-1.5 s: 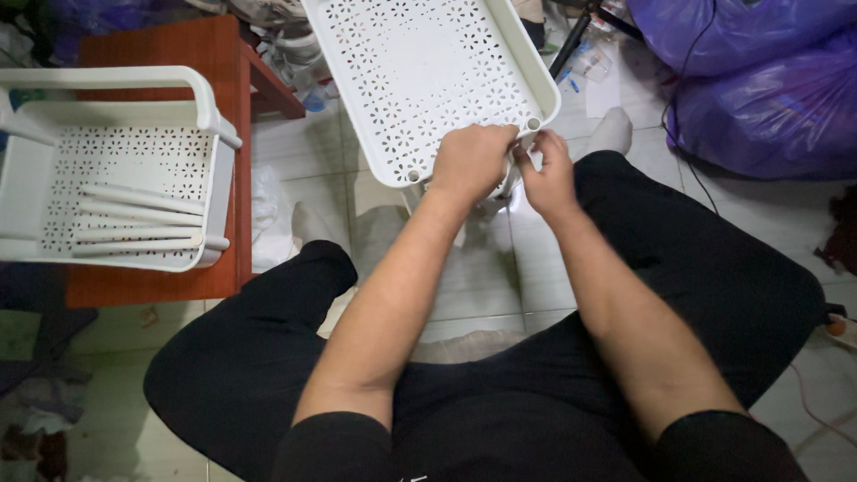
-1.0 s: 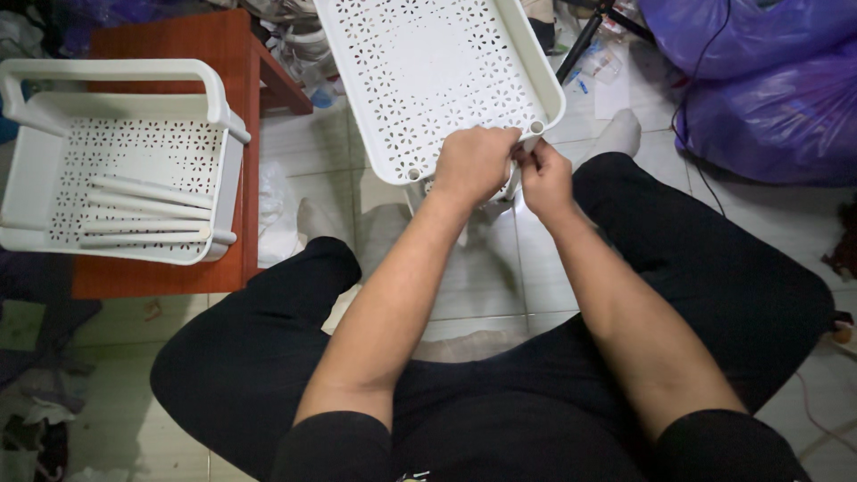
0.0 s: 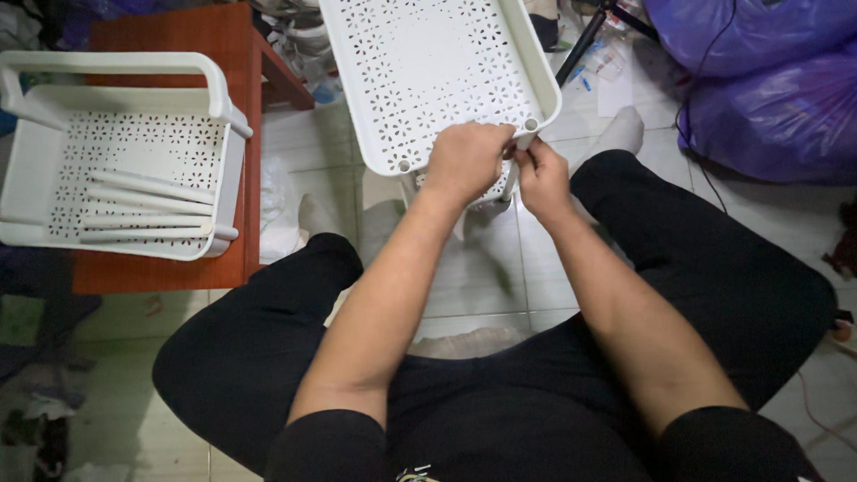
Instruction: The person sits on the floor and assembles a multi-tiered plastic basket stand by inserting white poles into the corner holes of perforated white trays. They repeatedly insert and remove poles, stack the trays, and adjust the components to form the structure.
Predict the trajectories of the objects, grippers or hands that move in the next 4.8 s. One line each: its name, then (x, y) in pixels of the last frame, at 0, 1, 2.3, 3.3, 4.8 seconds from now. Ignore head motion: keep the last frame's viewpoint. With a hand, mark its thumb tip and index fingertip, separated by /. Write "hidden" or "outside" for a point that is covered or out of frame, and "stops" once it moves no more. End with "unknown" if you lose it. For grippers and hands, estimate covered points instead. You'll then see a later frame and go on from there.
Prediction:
white perforated tray: (435, 64) (431, 66) (422, 64) (418, 58) (573, 24)
white plastic pole: (516, 163) (514, 162) (508, 158) (414, 169) (414, 169)
left hand: (505, 146)/(504, 146) (500, 146)/(504, 141) (496, 144)/(504, 136) (367, 119)/(362, 94) (373, 121)/(360, 109)
right hand: (519, 151)/(511, 145) (514, 148)/(516, 137) (502, 163)/(521, 131) (531, 68)/(519, 55) (658, 29)/outside

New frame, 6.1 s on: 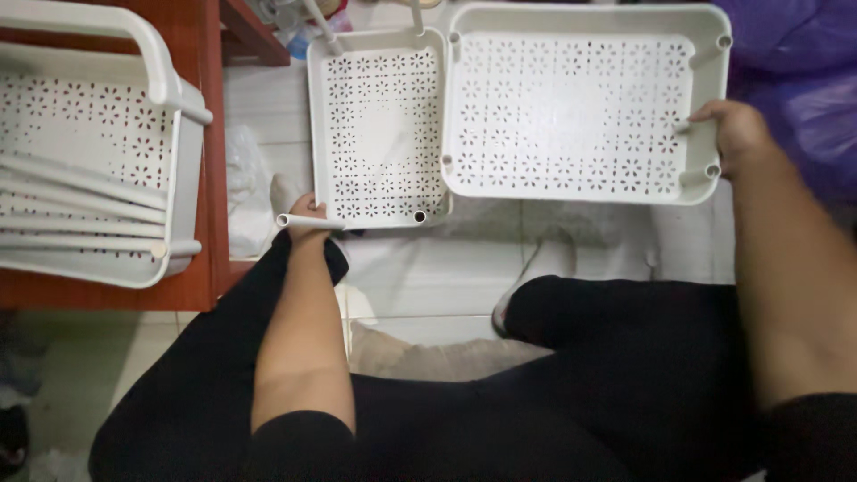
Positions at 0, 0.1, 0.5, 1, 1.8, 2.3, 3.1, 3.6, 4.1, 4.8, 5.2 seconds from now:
white perforated tray: (585, 104) (584, 118) (581, 147) (582, 145) (572, 146) stops
white perforated tray with wheels: (380, 130) (382, 129) (386, 134) (411, 142) (414, 151) stops
white plastic pole: (420, 217) (420, 217) (420, 217) (420, 217) (420, 217) (420, 217) (442, 254) (442, 256) (443, 261) (436, 260) (479, 187)
left hand: (324, 203)/(320, 194) (325, 202)/(320, 194) (328, 207)/(324, 189) (351, 222)/(347, 201) (357, 196)/(348, 182) (428, 166)/(439, 151) (460, 248)/(462, 235) (461, 248)/(464, 237) (462, 248)/(464, 237) (463, 246)/(462, 240) (473, 213)/(467, 206)
right hand: (698, 113)/(681, 110) (690, 127)/(677, 123) (673, 150)/(666, 148) (655, 153)/(677, 135) (533, 107)/(527, 77) (504, 218)/(474, 191) (463, 256)/(468, 236) (466, 254)/(462, 242) (470, 257)/(459, 248) (464, 256)/(453, 244) (519, 166)/(511, 153)

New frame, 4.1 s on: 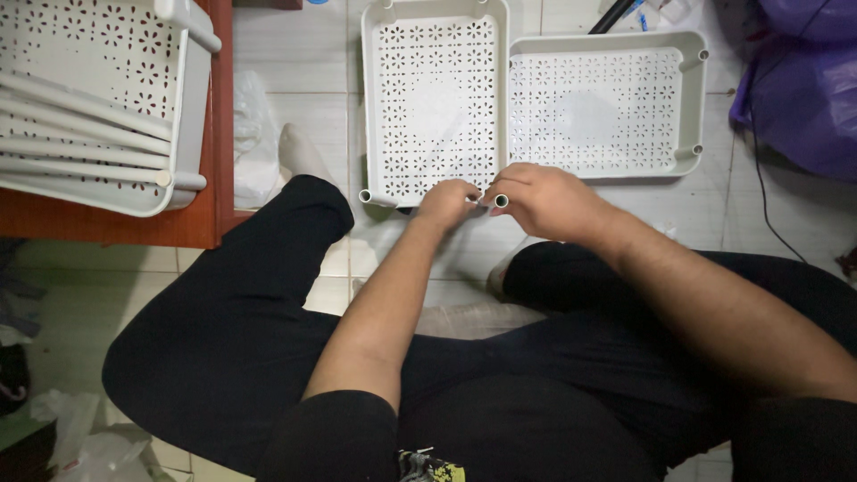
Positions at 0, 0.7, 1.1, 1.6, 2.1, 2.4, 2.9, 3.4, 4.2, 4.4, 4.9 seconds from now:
white plastic pole: (494, 202) (494, 198) (526, 132) (570, 146) (620, 131) (603, 153) (603, 162) stops
left hand: (477, 208)/(479, 197) (478, 207)/(477, 200) (495, 171)/(489, 163) (507, 164)/(504, 158) (494, 207)/(481, 197) (480, 213)/(480, 203) (478, 216)/(477, 210) (394, 252)/(385, 241) (398, 191)/(404, 190) (397, 194)/(402, 190) (406, 194)/(409, 177)
right hand: (498, 212)/(489, 200) (494, 209)/(486, 195) (559, 117)/(551, 103) (523, 167)/(512, 153) (602, 142)/(582, 129) (579, 164)/(570, 153) (563, 144)/(555, 134) (398, 207)/(384, 172) (368, 207)/(382, 190) (372, 205)/(381, 190) (380, 208)/(377, 192)

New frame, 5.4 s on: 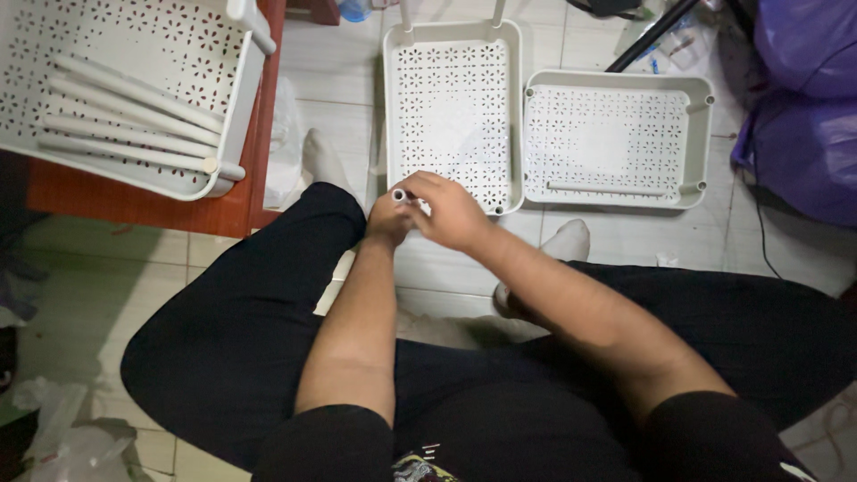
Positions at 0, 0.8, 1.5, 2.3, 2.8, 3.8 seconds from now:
white perforated tray with wheels: (453, 119) (457, 115) (461, 118) (461, 118) (454, 118) (448, 176)
white plastic pole: (407, 199) (407, 198) (503, 132) (542, 140) (605, 170) (582, 164)
left hand: (417, 210)/(418, 198) (421, 206)/(424, 190) (446, 175)/(441, 164) (474, 201)/(466, 181) (469, 225)/(471, 215) (469, 204)/(478, 194)
right hand: (401, 213)/(400, 196) (409, 206)/(403, 194) (534, 118)/(542, 105) (536, 148)/(525, 135) (599, 178)/(592, 168) (514, 70)/(533, 34)

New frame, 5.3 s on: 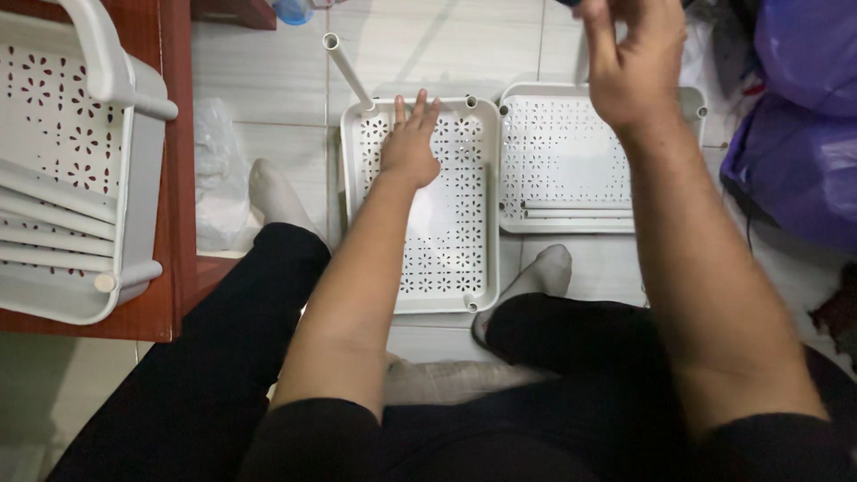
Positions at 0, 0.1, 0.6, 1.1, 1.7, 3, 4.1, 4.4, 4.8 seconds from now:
white plastic pole: (584, 47) (592, 24) (572, 171) (608, 193) stops
white plastic pole: (349, 72) (349, 72) (349, 72) (349, 72) (298, 94) (300, 99) (471, 135) (499, 181) (556, 156)
left hand: (428, 162)/(436, 99) (424, 158)/(435, 101) (359, 174)/(359, 155) (355, 182)/(332, 137) (356, 186)/(337, 138) (355, 189)/(342, 134) (424, 153)/(419, 133) (447, 176)/(443, 160) (435, 171)/(430, 165)
right hand: (592, 5)/outside (580, 39)/(585, 29) (536, 170)/(526, 163) (538, 170)/(541, 154) (310, 76)/(334, 45) (316, 92)/(331, 61) (524, 120)/(530, 102) (486, 189)/(480, 171) (553, 155)/(550, 146)

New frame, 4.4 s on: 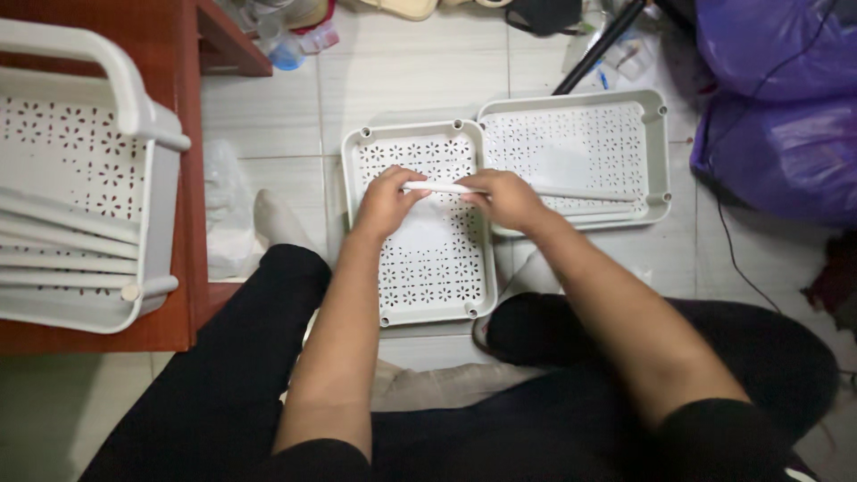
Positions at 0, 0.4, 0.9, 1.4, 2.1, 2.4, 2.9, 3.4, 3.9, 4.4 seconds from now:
white perforated tray with wheels: (419, 222) (419, 222) (418, 226) (422, 223) (415, 186) (427, 178) (433, 181) (419, 186) stops
white plastic pole: (471, 190) (519, 169) (579, 186) (592, 187) stops
white basket with handle: (64, 181) (64, 181) (64, 181) (64, 181) (64, 181) (64, 181) (64, 181) (64, 181) (64, 181) (22, 175)
left hand: (428, 193)/(424, 180) (418, 190)/(413, 186) (373, 233)/(357, 212) (364, 243)/(352, 213) (353, 203)/(342, 197) (361, 196)/(355, 183) (366, 200)/(352, 174) (276, 145)/(270, 106) outside outside
right hand: (463, 201)/(457, 187) (520, 169)/(517, 162) (586, 188)/(577, 180) (496, 204)/(498, 198) (492, 204)/(487, 179) (504, 198)/(503, 175) (506, 198)/(509, 182) (497, 212)/(508, 184) (395, 192)/(404, 160) (155, 244)/(139, 194)

